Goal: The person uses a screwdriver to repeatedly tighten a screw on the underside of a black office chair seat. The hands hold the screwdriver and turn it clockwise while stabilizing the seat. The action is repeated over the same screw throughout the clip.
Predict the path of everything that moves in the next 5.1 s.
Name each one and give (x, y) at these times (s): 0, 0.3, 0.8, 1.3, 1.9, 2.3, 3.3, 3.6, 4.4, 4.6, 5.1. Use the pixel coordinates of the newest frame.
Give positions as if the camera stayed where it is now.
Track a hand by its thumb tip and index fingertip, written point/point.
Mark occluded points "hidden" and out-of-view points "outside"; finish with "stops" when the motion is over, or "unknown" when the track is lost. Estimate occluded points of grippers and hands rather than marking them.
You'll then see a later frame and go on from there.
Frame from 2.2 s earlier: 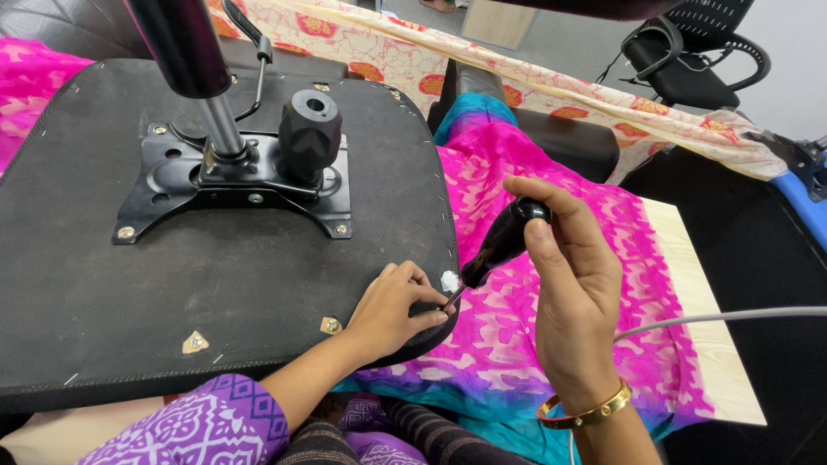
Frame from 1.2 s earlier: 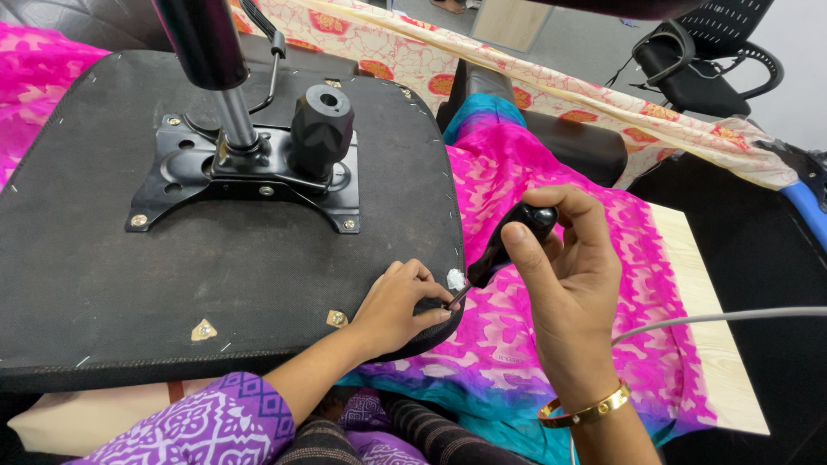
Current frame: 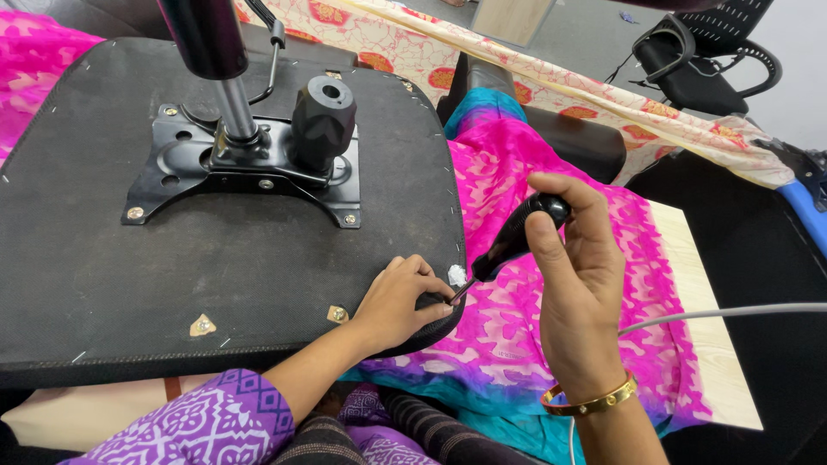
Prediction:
right hand: (534, 218)/(535, 181) (558, 212)/(536, 181) (557, 212)/(534, 190) (555, 207)/(539, 176) (527, 209)/(532, 186) (518, 209)/(533, 176) (525, 216)/(532, 182) (526, 217)/(544, 176) (525, 218)/(557, 190) (560, 217)/(562, 197) (512, 219)/(544, 194)

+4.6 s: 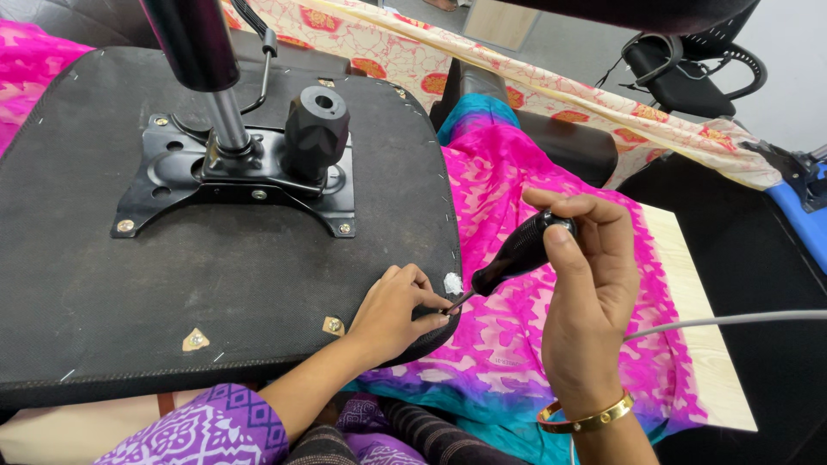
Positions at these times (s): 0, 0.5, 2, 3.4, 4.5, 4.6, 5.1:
right hand: (558, 229)/(560, 209) (510, 231)/(542, 206) (487, 255)/(504, 216) (498, 246)/(521, 196) (521, 252)/(527, 184) (503, 241)/(518, 183) (535, 251)/(528, 185)

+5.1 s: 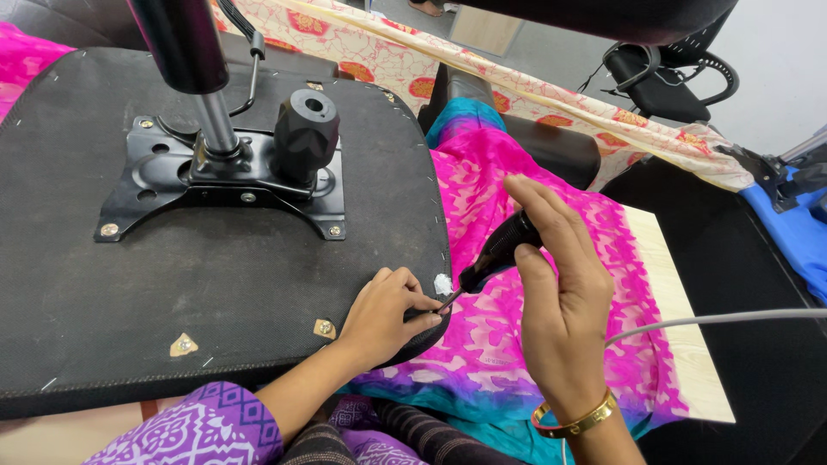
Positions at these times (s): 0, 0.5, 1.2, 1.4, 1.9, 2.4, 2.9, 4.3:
right hand: (526, 251)/(518, 187) (512, 244)/(520, 192) (495, 243)/(499, 191) (499, 249)/(504, 184) (519, 241)/(512, 188) (490, 233)/(491, 199) (484, 238)/(499, 199) (493, 224)/(515, 213)

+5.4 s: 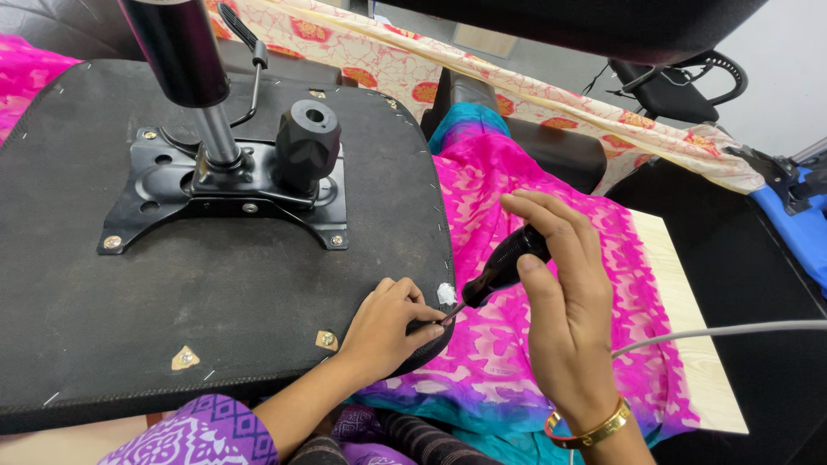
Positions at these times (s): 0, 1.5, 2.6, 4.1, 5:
black-handled screwdriver: (496, 273) (495, 267) (501, 272) (550, 262) (492, 242)
right hand: (528, 263)/(514, 212) (524, 251)/(522, 218) (533, 251)/(543, 226) (573, 243)/(620, 212) (500, 241)/(525, 202)

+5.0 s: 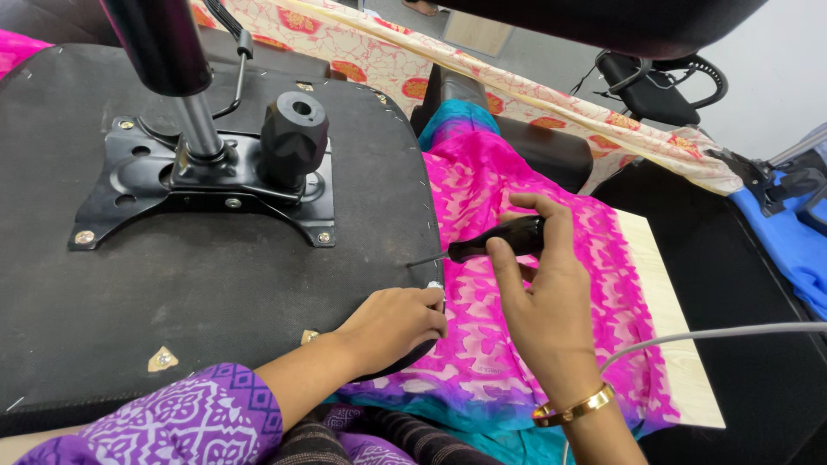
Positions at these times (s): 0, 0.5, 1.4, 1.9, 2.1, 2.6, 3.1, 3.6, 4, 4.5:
left hand: (441, 338)/(442, 335) (451, 335)/(447, 316) (443, 349)/(439, 319) (445, 327)/(442, 321) (436, 321)/(439, 316) (443, 326)/(420, 317) (438, 347)/(436, 335) (448, 322)/(420, 325) (439, 337)/(430, 330) (438, 344)/(444, 336)

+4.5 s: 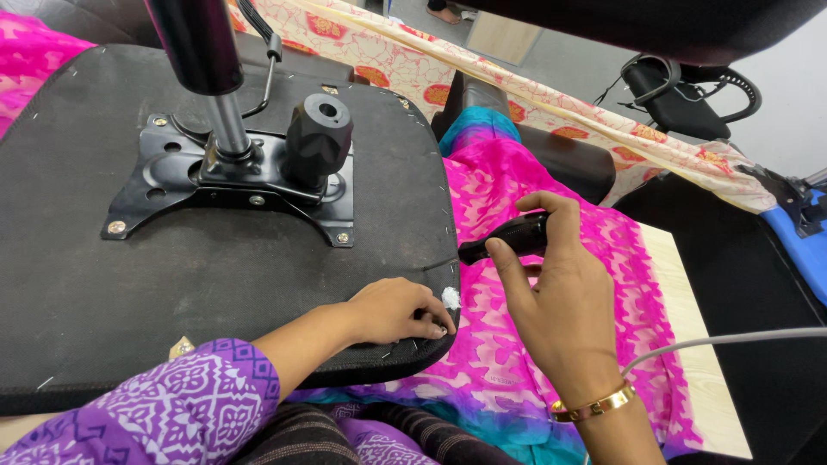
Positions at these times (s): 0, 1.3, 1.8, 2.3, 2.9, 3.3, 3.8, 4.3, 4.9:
black-handled screwdriver: (491, 245) (533, 269) (536, 274) (543, 275) (536, 280) (541, 278) (529, 279) (518, 280) (511, 281)
left hand: (443, 338)/(449, 331) (431, 334)/(441, 312) (438, 336)/(430, 322) (440, 325)/(429, 321) (437, 327)/(435, 321) (433, 335)/(437, 329) (436, 338)/(441, 327) (443, 343)/(445, 313) (444, 338)/(430, 319)
right hand: (492, 245)/(527, 208) (545, 249)/(583, 222) (549, 254)/(585, 229) (558, 250)/(600, 227) (553, 257)/(593, 229) (557, 255)/(602, 226) (541, 257)/(581, 227) (525, 263)/(563, 231) (517, 268)/(554, 231)

